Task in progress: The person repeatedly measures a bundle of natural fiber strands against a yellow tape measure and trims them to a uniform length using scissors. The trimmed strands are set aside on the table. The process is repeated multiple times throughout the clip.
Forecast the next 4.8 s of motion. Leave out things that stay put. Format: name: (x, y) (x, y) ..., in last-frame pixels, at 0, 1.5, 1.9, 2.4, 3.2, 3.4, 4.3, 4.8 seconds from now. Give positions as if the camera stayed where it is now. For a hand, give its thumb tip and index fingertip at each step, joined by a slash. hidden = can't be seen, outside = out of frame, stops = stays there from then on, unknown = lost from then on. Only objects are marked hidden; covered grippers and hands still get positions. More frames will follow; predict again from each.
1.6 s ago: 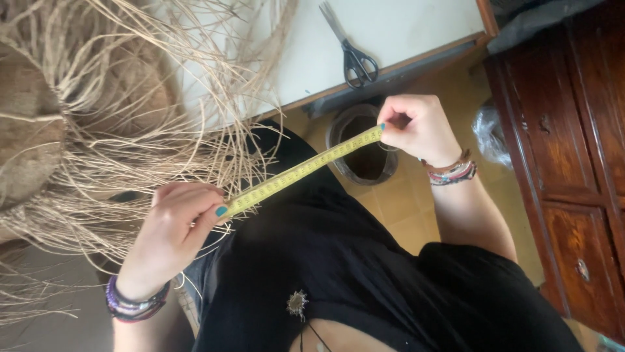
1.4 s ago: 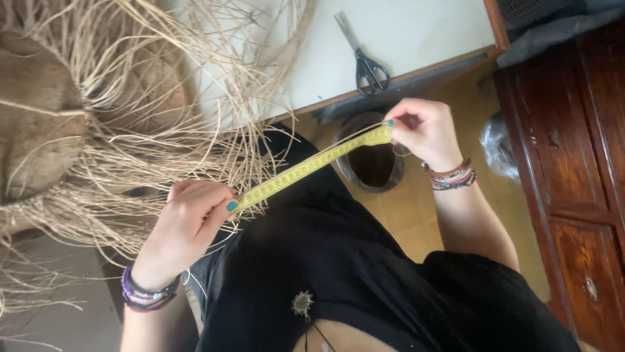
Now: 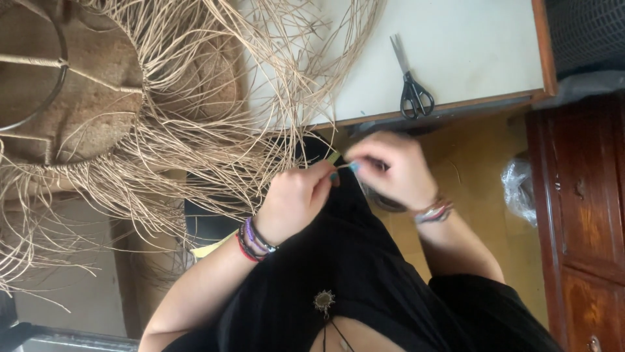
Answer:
yellow tape measure: (333, 158) (266, 197) stops
black-handled scissors: (410, 84) (329, 180) (327, 182) (343, 174) (385, 79) stops
thin natural fiber strand: (343, 166) (329, 162) (330, 160) (319, 167) (335, 176) (331, 141) (290, 159) (316, 157)
left hand: (328, 177)/(333, 176) (307, 173)/(317, 192) (307, 176)/(318, 195) (303, 187)/(312, 201) (297, 206)/(305, 220) (279, 153)/(289, 145) (270, 141)/(284, 139) (181, 125)/(186, 128)
right hand: (354, 158)/(348, 156) (333, 231)/(324, 187) (328, 220)/(326, 189) (349, 210)/(337, 191) (333, 157)/(317, 157) (330, 149)/(316, 154) (297, 167)/(288, 169) (363, 165)/(356, 170)

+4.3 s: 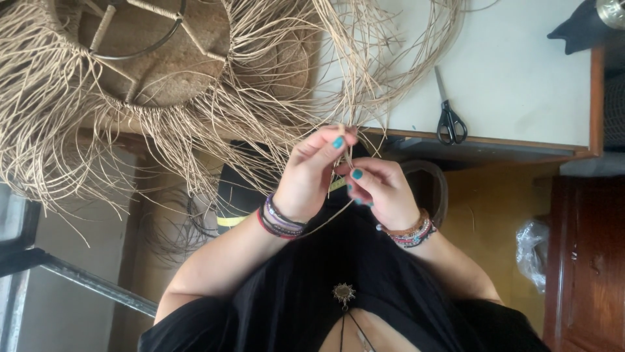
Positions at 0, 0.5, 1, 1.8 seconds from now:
thin natural fiber strand: (350, 161) (373, 166) (382, 178) (364, 185)
left hand: (340, 140)/(352, 142) (264, 107)/(268, 110) (283, 145)/(228, 113) (338, 190)/(340, 196)
right hand: (353, 171)/(341, 171) (410, 185)/(401, 189) (411, 181)/(400, 186) (380, 185)/(370, 190)

